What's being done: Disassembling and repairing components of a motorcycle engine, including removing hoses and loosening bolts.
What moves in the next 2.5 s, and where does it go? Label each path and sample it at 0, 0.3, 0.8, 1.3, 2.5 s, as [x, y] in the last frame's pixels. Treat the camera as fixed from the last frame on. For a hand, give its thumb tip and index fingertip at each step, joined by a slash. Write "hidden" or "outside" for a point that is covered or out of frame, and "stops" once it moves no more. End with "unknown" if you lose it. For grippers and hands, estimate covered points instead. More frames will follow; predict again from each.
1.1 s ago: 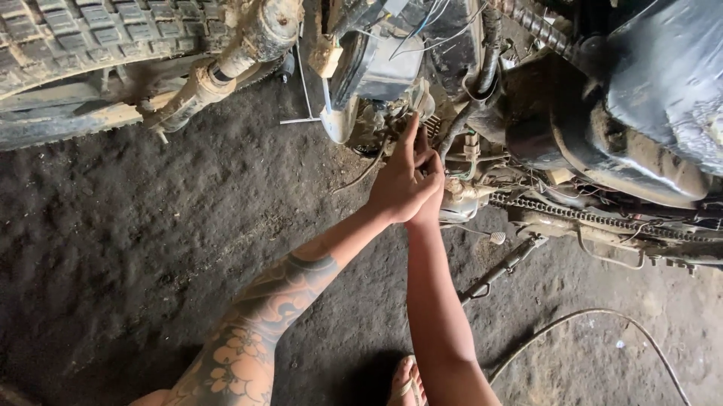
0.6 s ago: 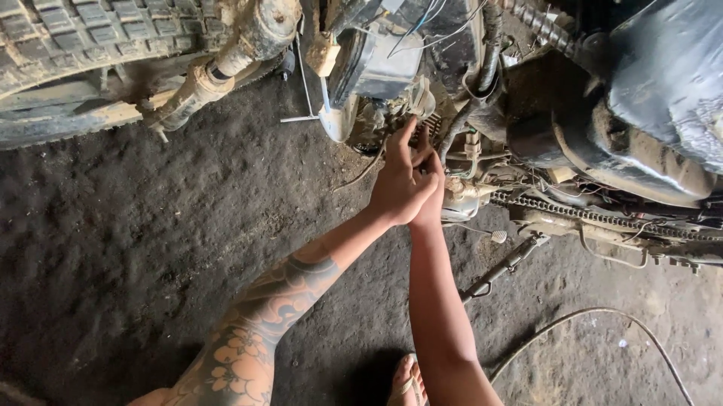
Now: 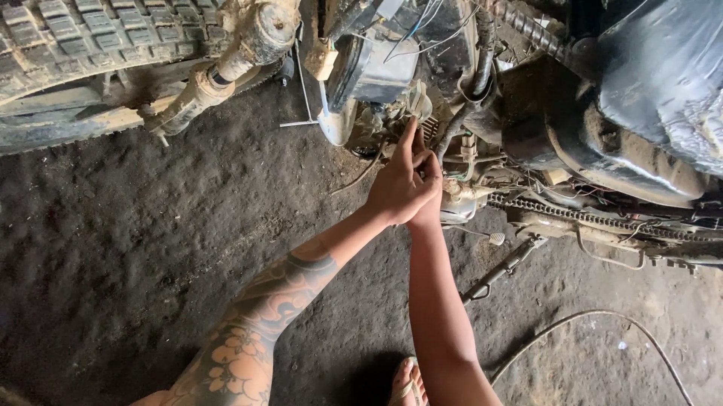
left hand: [437, 183]/[417, 119] [437, 184]/[412, 119] [442, 184]/[416, 117] [373, 258]/[368, 202] [254, 252]/[262, 247]
right hand: [407, 165]/[420, 150] [406, 164]/[419, 150] [411, 168]/[424, 152] [378, 207]/[374, 202] [303, 100]/[308, 104]

